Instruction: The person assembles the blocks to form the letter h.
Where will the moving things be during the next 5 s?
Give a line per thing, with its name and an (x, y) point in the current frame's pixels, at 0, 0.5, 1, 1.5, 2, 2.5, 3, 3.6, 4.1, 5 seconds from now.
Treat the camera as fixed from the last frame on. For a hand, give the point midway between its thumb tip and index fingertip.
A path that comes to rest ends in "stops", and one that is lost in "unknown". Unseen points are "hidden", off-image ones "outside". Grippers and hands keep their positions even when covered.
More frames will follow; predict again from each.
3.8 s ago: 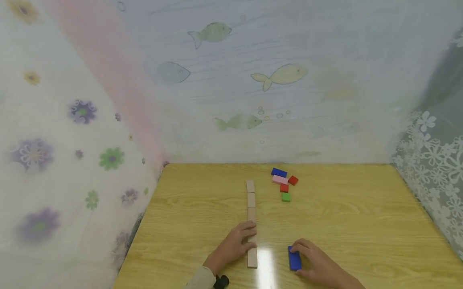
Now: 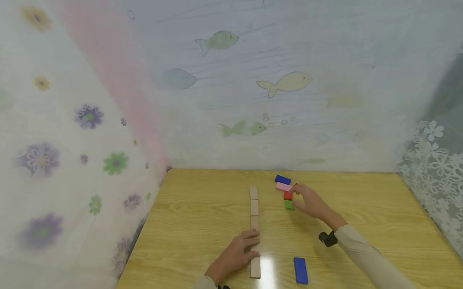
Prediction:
blue rectangular block: (283, 180) (283, 180) (280, 181) (279, 182) (285, 181) (287, 182) (292, 182) (294, 178) (298, 185) (303, 201)
right hand: (288, 197) (283, 183) (273, 182) (274, 183) (282, 181) (285, 182) (288, 182) (290, 179) (295, 185) (300, 201)

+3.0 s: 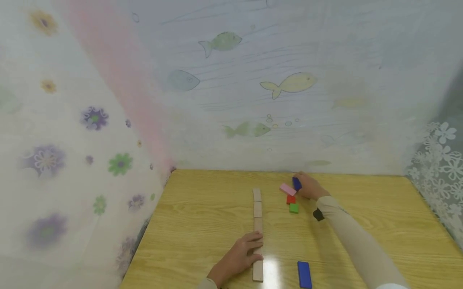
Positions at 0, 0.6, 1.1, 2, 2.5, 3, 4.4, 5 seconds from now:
blue rectangular block: (297, 184) (298, 180) (302, 187) (307, 204) (308, 214) (307, 222) (303, 243) (303, 247)
right hand: (293, 184) (295, 181) (299, 187) (304, 204) (305, 213) (304, 222) (299, 243) (297, 247)

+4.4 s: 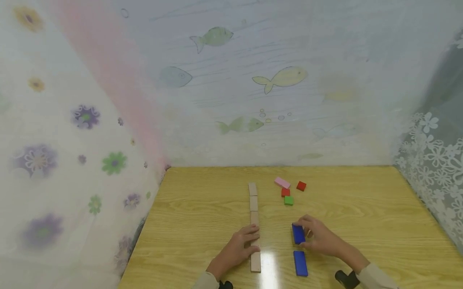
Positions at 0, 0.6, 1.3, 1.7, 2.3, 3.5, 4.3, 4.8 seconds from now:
right hand: (294, 234) (292, 238) (294, 238) (293, 240) (293, 241) (294, 209) (285, 188) (281, 183)

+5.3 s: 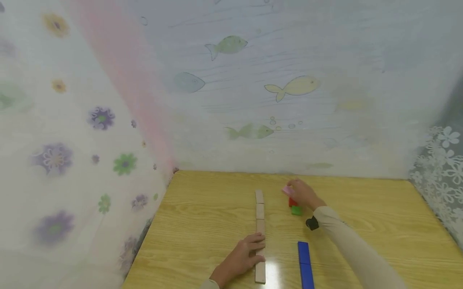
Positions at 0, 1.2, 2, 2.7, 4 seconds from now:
pink rectangular block: (288, 191) (291, 190) (288, 199) (285, 210) (277, 221)
right hand: (284, 188) (292, 191) (289, 199) (287, 210) (278, 223)

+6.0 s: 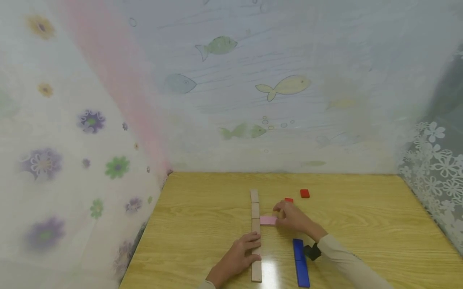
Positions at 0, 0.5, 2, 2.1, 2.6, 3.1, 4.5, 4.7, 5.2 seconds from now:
red square block: (289, 201) (289, 201) (290, 203) (290, 203) (296, 201) (301, 199) (292, 212) (290, 214) (285, 218)
right hand: (273, 215) (280, 204) (289, 203) (289, 204) (293, 201) (298, 199) (289, 213) (287, 215) (282, 218)

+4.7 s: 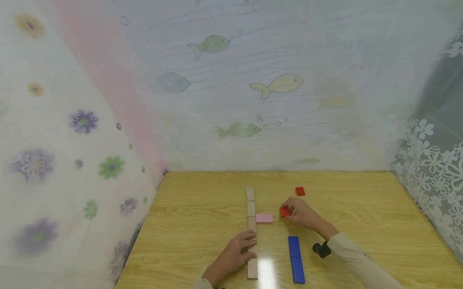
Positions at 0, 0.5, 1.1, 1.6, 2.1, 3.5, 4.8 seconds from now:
red square block: (284, 212) (280, 216) (277, 218) stops
right hand: (282, 213) (277, 216) (275, 218) (273, 219) (275, 214) (290, 192) (298, 193)

